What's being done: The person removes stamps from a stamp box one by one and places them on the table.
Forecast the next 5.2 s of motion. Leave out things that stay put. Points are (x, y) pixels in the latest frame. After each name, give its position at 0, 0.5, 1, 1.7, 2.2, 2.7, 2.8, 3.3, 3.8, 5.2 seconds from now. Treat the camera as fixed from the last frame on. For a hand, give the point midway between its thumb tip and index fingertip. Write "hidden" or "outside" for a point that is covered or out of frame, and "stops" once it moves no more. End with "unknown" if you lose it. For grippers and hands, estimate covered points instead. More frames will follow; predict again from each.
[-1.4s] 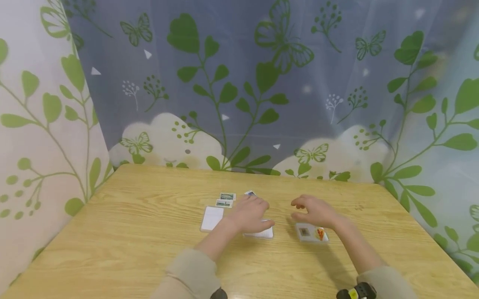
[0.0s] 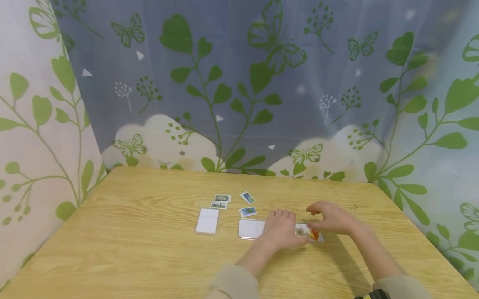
right hand: (304, 214) (303, 222) (301, 228) stops

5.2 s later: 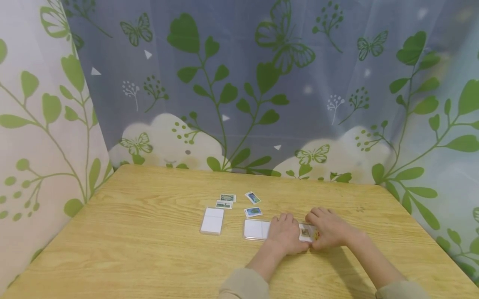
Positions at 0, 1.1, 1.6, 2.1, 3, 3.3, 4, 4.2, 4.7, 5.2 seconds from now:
clear plastic stamp box lid: (313, 231) (329, 225) (339, 226) (344, 227) stops
right hand: (306, 229) (321, 218) (332, 218) (337, 222) (336, 216) (330, 215) (319, 224) (318, 226) (318, 231) (319, 231)

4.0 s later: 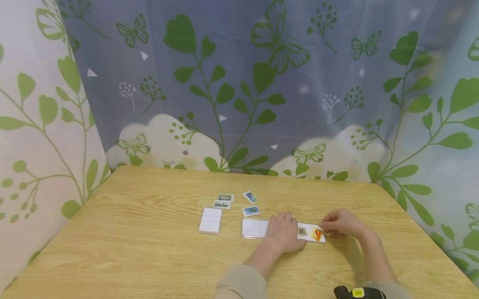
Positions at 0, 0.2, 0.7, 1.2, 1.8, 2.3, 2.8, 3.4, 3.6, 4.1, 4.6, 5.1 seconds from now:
yellow and red stamp: (317, 234) (317, 234) (317, 235) (317, 236) (319, 235) (319, 234) (319, 232) (318, 224) (314, 221) (311, 209) (307, 204) (306, 207)
right hand: (316, 222) (315, 224) (315, 229) (316, 230) (317, 228) (318, 228) (321, 226) (320, 220) (317, 216) (314, 205) stops

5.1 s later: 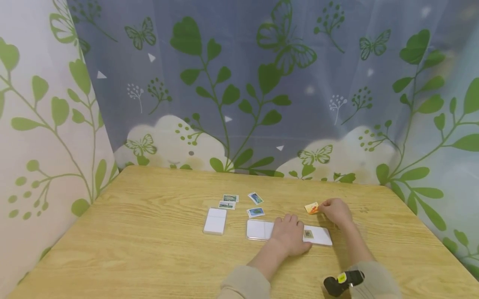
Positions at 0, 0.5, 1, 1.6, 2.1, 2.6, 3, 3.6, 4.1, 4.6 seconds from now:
right hand: (317, 206) (317, 208) (319, 209) (322, 206) (316, 209) (307, 220) (305, 227) (304, 226) (306, 222) (309, 222)

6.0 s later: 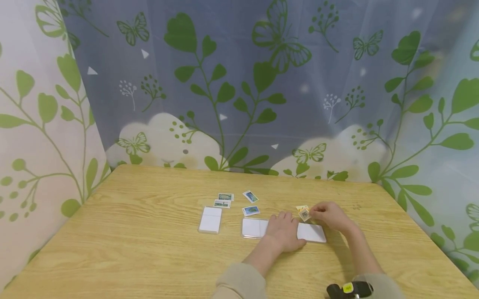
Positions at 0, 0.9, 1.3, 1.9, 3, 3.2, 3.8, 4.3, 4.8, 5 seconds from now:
small olive-brown stamp: (305, 215) (294, 208) (291, 210) (290, 211) (284, 211) stops
right hand: (305, 210) (297, 205) (294, 207) (293, 209) (302, 205) (307, 204) (320, 207) (328, 217) (333, 222) (335, 223)

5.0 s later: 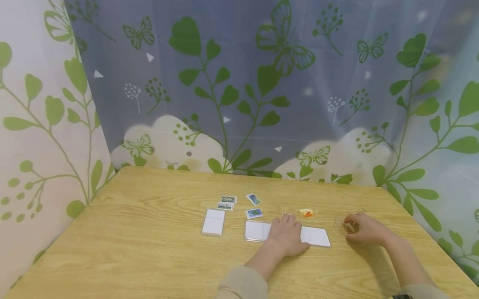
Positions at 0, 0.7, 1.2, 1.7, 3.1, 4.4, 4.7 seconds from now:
clear plastic stamp box lid: (348, 231) (347, 231) (342, 228) (334, 226) (316, 231) (315, 235) (315, 235)
right hand: (340, 227) (339, 227) (335, 223) (328, 222) (309, 229) (314, 233) (315, 233)

